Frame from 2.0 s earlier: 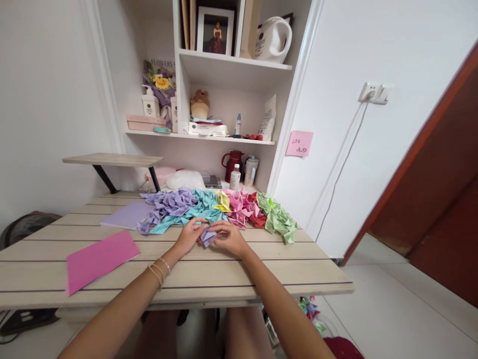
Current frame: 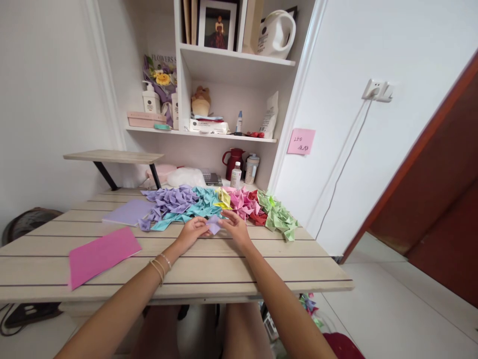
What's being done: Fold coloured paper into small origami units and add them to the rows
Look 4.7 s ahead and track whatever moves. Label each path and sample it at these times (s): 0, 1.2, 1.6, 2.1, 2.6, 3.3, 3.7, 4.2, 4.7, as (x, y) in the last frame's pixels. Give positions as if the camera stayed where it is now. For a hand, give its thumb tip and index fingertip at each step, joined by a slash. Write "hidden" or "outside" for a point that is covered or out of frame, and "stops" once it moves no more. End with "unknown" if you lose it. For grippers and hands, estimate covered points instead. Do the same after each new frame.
left hand: (211, 227)/(208, 224) (212, 231)/(213, 227) (210, 227)/(211, 227) (211, 228)/(212, 229) (215, 233)/(216, 232) (211, 226)/(211, 228) (210, 222)/(211, 223) stops
right hand: (220, 225)/(221, 213) (219, 227)/(218, 225) (216, 229)/(214, 222) (219, 228)/(215, 221) (218, 229)/(215, 223) (215, 230)/(215, 231) (212, 233)/(211, 234) (218, 227)/(217, 227) (216, 228)/(216, 226)

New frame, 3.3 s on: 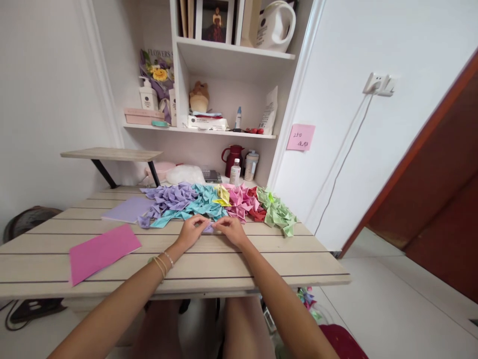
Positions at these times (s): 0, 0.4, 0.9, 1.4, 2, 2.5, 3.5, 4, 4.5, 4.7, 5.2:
folded lilac origami unit: (208, 227) (206, 227) (213, 220) (209, 223) (210, 216) (214, 220) (178, 187) hidden hidden hidden hidden
bright pink paper sheet: (103, 250) (103, 250) (103, 250) (103, 250) (103, 250) (103, 250) (103, 250) (122, 237) (139, 224) (208, 198) (210, 215)
left hand: (210, 222)/(210, 223) (209, 218)/(210, 219) (212, 222)/(214, 217) (211, 222)/(211, 219) (204, 217)/(203, 209) (208, 222)/(209, 214) (205, 219)/(206, 219) (207, 221)/(207, 219) (205, 217)/(208, 217) (204, 216)/(205, 219) (204, 218)/(200, 206)
right hand: (214, 225)/(214, 227) (211, 229)/(211, 229) (217, 223)/(216, 223) (215, 224)/(216, 222) (213, 226)/(213, 219) (214, 224)/(215, 221) (169, 193)/(176, 181) unknown

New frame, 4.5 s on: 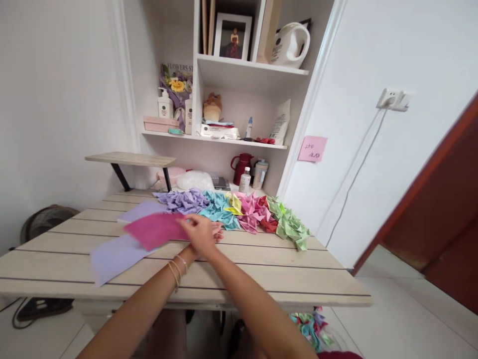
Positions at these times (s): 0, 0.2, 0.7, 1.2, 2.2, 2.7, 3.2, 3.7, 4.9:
bright pink paper sheet: (157, 229) (223, 206) (224, 224) (223, 220) (221, 217) (221, 218) (227, 222) (225, 218) (227, 229)
left hand: (219, 226)/(221, 226) (218, 225)/(219, 228) (219, 226)/(214, 214) (215, 221)/(212, 225) (221, 230)/(219, 221) (222, 230)/(214, 214) (222, 229)/(224, 223) (222, 230)/(222, 226) (221, 228)/(222, 230)
right hand: (181, 221)/(182, 222) (237, 209)/(236, 216) (243, 222)/(244, 221) (240, 224)/(241, 227) (233, 234)/(229, 222) (233, 232)/(234, 218) (234, 232)/(235, 218) (235, 229)/(234, 228) (235, 228)/(234, 232)

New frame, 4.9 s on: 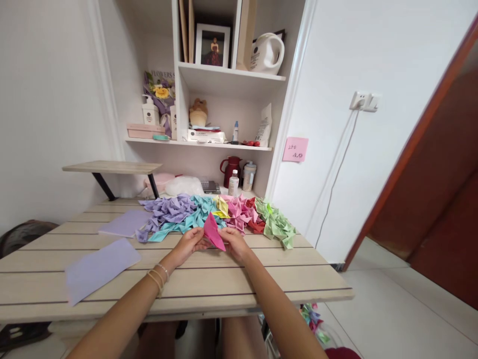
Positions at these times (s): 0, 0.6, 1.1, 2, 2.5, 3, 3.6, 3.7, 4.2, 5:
bright pink paper sheet: (213, 233) (213, 243) (213, 248) (207, 243) (212, 234) (211, 235) (212, 229) (213, 228) (213, 232) (208, 230)
right hand: (219, 232)/(219, 236) (221, 239)/(215, 234) (218, 244)/(210, 238) (213, 245)/(210, 239) (219, 231)/(217, 232) (219, 230)/(218, 225) (217, 234)/(221, 216) (217, 233)/(222, 217) (214, 237)/(214, 227) (214, 234)/(213, 229)

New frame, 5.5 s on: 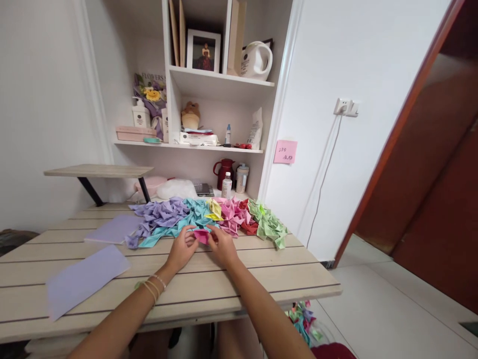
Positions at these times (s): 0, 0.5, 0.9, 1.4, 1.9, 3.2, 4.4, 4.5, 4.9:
bright pink paper sheet: (201, 236) (204, 236) (201, 239) (202, 237) (200, 237) (200, 244) (202, 238) (201, 234) (229, 202)
left hand: (201, 240)/(198, 229) (200, 238)/(201, 234) (198, 236)/(199, 232) (200, 238)/(201, 236) (201, 240)/(201, 231) (199, 238)/(199, 240) (197, 235)/(195, 233) stops
right hand: (210, 237)/(205, 227) (209, 236)/(206, 233) (206, 239)/(205, 234) (205, 240)/(202, 237) (205, 242)/(202, 236) (207, 243)/(204, 243) (206, 239)/(206, 237) (209, 236)/(210, 236) (226, 200)/(228, 197)

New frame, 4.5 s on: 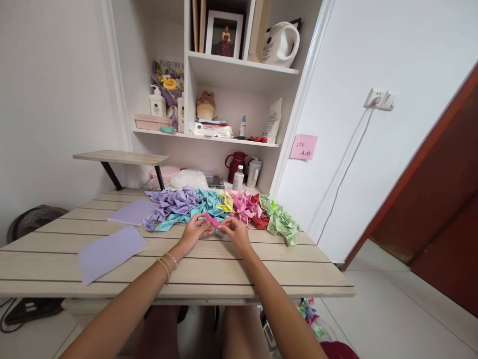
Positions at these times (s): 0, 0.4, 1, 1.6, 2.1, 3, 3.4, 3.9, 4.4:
bright pink paper sheet: (214, 222) (242, 194) hidden hidden hidden hidden hidden hidden hidden
lilac paper sheet: (111, 251) (111, 251) (105, 254) (151, 221) (214, 227) (218, 213) (213, 209) (214, 213) (212, 213)
left hand: (210, 223)/(207, 219) (211, 226)/(209, 220) (211, 226)/(211, 227) (202, 217)/(205, 215) (207, 229)/(207, 221) (204, 220)/(205, 220) (205, 220)/(205, 218) (208, 224)/(209, 216) (209, 224)/(205, 215)
right hand: (221, 225)/(222, 225) (239, 192)/(242, 188) (166, 223)/(162, 225) (178, 216)/(176, 214) (232, 228)/(228, 222) (232, 219)/(229, 221) (230, 217)/(230, 213) (220, 229)/(215, 222) (222, 223)/(222, 217)

